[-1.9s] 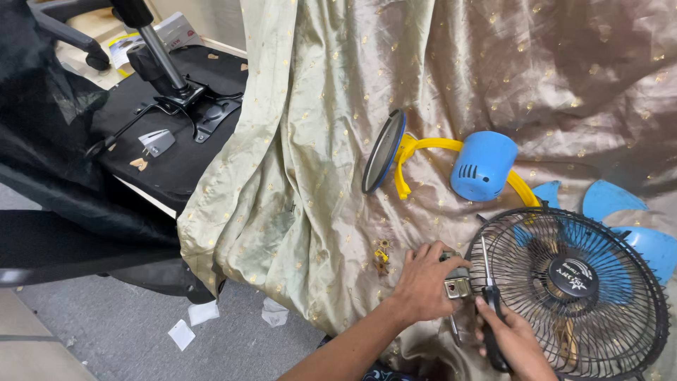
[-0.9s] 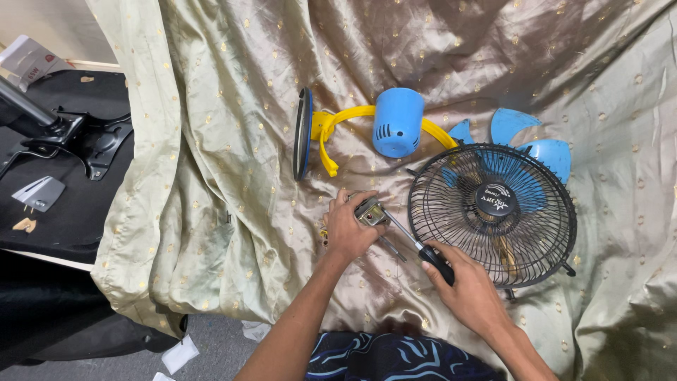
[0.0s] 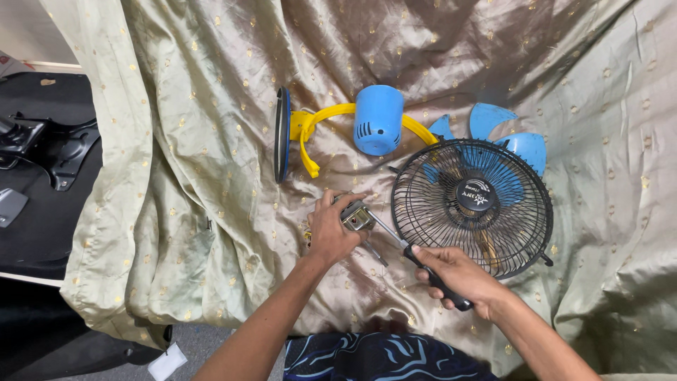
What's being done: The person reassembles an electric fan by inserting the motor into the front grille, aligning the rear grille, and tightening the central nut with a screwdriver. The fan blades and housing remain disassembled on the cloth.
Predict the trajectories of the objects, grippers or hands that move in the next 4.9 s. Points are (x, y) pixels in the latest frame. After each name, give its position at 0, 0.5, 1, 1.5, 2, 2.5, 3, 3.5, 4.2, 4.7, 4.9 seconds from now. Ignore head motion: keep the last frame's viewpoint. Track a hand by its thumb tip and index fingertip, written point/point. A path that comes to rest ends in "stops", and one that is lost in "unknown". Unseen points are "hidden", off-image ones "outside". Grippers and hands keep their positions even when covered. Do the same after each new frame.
metal fan motor: (354, 217) (354, 219) (354, 219) (352, 217) (348, 218) (352, 222) (353, 230) stops
black-handled screwdriver: (415, 256) (412, 258) (408, 269) (403, 258) (404, 268) (415, 262) (410, 273) (408, 266) (414, 260) (414, 262) (409, 273)
left hand: (366, 237)/(363, 199) (364, 238)/(363, 202) (358, 238)/(362, 201) (360, 240)/(362, 200) (356, 239)/(357, 200) (366, 247)/(338, 193) (368, 244)/(356, 213) stops
right hand: (417, 252)/(409, 261) (413, 259)/(421, 261) (409, 261)/(401, 284) (398, 267)/(414, 254) (397, 259)/(398, 271) (418, 289)/(418, 260) (412, 297)/(416, 264) (411, 284)/(409, 264) (425, 271)/(429, 273) (418, 283)/(428, 271) (428, 272)/(413, 287)

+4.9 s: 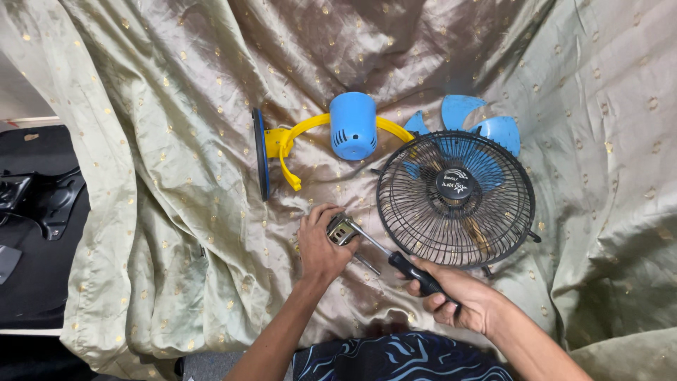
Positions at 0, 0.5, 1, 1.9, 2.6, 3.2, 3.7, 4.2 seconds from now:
metal fan motor: (341, 231) (340, 230) (338, 229) (360, 218) (371, 208) stops
black-handled screwdriver: (399, 261) (401, 249) (401, 257) (416, 261) (419, 247) (423, 241) (426, 239) (421, 245)
left hand: (357, 238)/(342, 211) (355, 239)/(342, 210) (352, 246)/(338, 207) (380, 235)/(354, 194) (387, 225)/(362, 181) (385, 225)/(371, 189) stops
right hand: (416, 257)/(405, 274) (415, 266)/(422, 250) (416, 256)/(416, 276) (425, 286)/(435, 268) (422, 273)/(436, 256) (431, 267)/(441, 244) (436, 266)/(443, 243) (425, 265)/(437, 247)

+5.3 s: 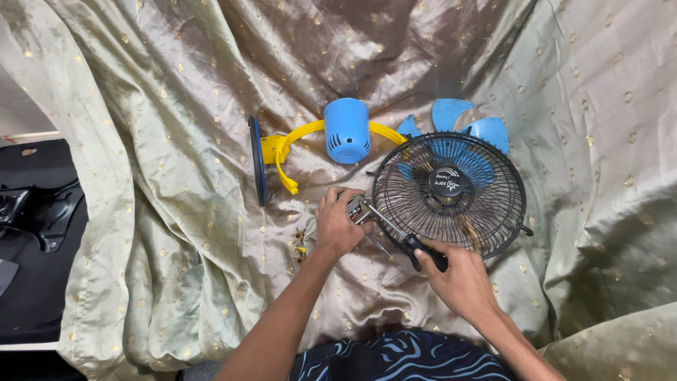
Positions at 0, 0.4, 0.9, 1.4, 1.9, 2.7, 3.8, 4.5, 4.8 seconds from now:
metal fan motor: (358, 211) (356, 210) (356, 210) (356, 215) (354, 215) (349, 212) (358, 201) (355, 190) (341, 191)
black-handled screwdriver: (409, 240) (407, 243) (404, 241) (410, 258) (401, 253) (403, 251) (410, 236) (405, 228) (392, 228)
left hand: (370, 227)/(362, 194) (371, 229)/(362, 194) (369, 228)/(361, 194) (368, 231)/(362, 197) (366, 232)/(358, 198) (363, 232)/(333, 188) (371, 216)/(353, 180) (366, 210)/(355, 176) (363, 212)/(352, 181)
right hand: (417, 247)/(425, 243) (411, 256)/(423, 254) (406, 255)/(421, 237) (409, 251)/(406, 258) (400, 262)/(406, 250) (405, 250)/(398, 260) (414, 255)/(420, 232) (411, 255)/(418, 236) (407, 246)/(414, 227)

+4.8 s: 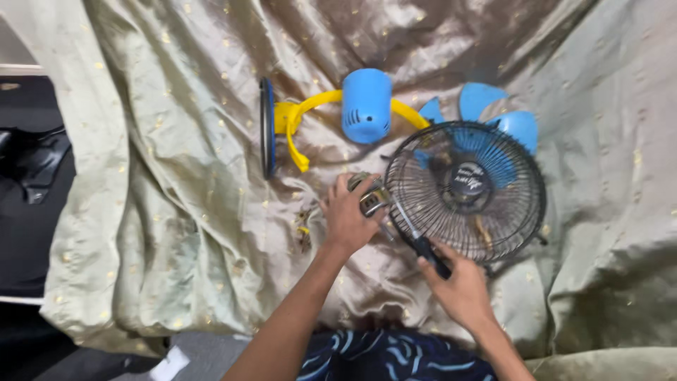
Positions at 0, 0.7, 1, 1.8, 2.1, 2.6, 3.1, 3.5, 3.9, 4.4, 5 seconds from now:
metal fan motor: (370, 196) (381, 207) (379, 217) (378, 244) (374, 241) (373, 228) (378, 196) (366, 207) (362, 199) (382, 220) (516, 281)
black-handled screwdriver: (420, 244) (444, 271) (448, 279) (430, 281) (402, 236) (412, 253) (404, 259) (384, 265) (396, 261) (397, 283) (397, 283)
left hand: (391, 223)/(384, 187) (395, 229)/(356, 181) (388, 244)/(355, 199) (377, 277)/(364, 212) (370, 271)/(366, 219) (369, 258)/(367, 203) (389, 222)/(360, 197) (360, 228)/(353, 226) (348, 193)/(336, 182) (384, 194)/(375, 180) (530, 260)/(508, 229)
right hand: (434, 268)/(445, 246) (439, 284)/(451, 257) (440, 282)/(450, 257) (423, 277)/(439, 238) (377, 286)/(389, 213) (380, 270)/(391, 205) (394, 226)/(394, 212) (380, 256)/(391, 216) (400, 277)/(403, 215) (389, 268)/(427, 192) (467, 295)/(520, 251)

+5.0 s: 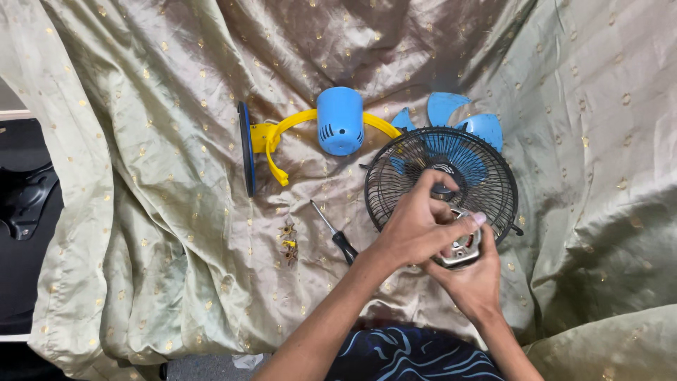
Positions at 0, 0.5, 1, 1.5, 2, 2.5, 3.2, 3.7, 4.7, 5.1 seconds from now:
metal fan motor: (457, 239) (523, 252) (488, 259) (474, 272) (475, 264) (472, 244) (315, 247) (310, 253) (348, 219) (363, 213)
black front grille with logo cap: (441, 188) (434, 185) (444, 179) (455, 160) (381, 123) (329, 248) (312, 271) stops
black rear grille with open ring: (439, 193) (439, 193) (439, 193) (439, 193) (439, 193) (439, 193) (425, 177) (450, 174) (366, 212) (414, 158)
left hand: (463, 217)/(444, 194) (398, 208)/(388, 227) (425, 205)/(381, 206) (428, 164)/(418, 166) (355, 199)/(371, 185) (353, 337)/(334, 314) (349, 264)/(299, 236) (340, 266)/(297, 238) (377, 220)/(362, 196) (387, 224)/(344, 189)
right hand: (419, 260)/(459, 213) (489, 251)/(543, 242) (461, 271)/(506, 243) (447, 286)/(496, 247) (450, 276)/(494, 244) (442, 255)/(489, 223) (391, 192)/(411, 159) (429, 181)/(441, 166) (383, 266)/(391, 164) (486, 138)/(485, 118)

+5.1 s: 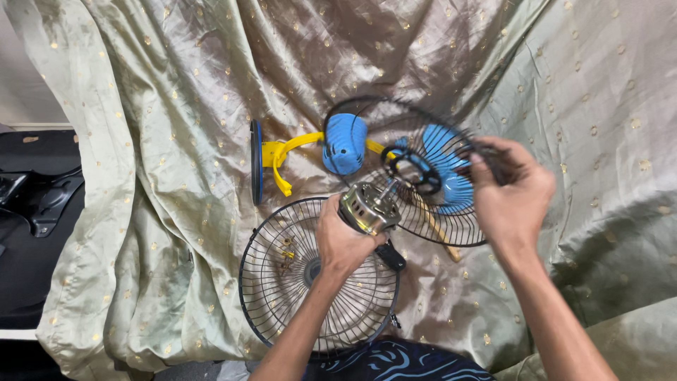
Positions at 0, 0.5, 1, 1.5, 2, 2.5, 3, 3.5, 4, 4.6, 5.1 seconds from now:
metal fan motor: (369, 208) (336, 223) (326, 218) (326, 233) (321, 240) (321, 244) (327, 238) stops
black rear grille with open ring: (415, 171) (400, 168) (333, 213) (327, 232) (324, 240) (323, 242) (324, 238) (340, 230) (285, 230) stops
small dark screws: hidden hidden hidden hidden hidden hidden hidden (198, 260) (176, 259) (177, 257) (170, 238)
left hand: (387, 232)/(350, 198) (358, 244)/(319, 217) (292, 219)/(320, 200) (289, 238)/(320, 219) (337, 258)/(301, 236) (329, 270)/(307, 245) (288, 316)/(280, 280) (193, 273)/(192, 264) (180, 260)/(173, 258) (178, 259)/(176, 254) (167, 245)/(167, 238)
right hand: (475, 157)/(475, 140) (453, 209)/(442, 202) (402, 222)/(390, 226) (386, 250)/(384, 248) (382, 263)/(382, 256) (382, 264)/(383, 251) (378, 255)/(401, 238) (344, 261)/(357, 235) (179, 272)/(174, 265) (180, 258)/(182, 251) (168, 237)/(176, 239)

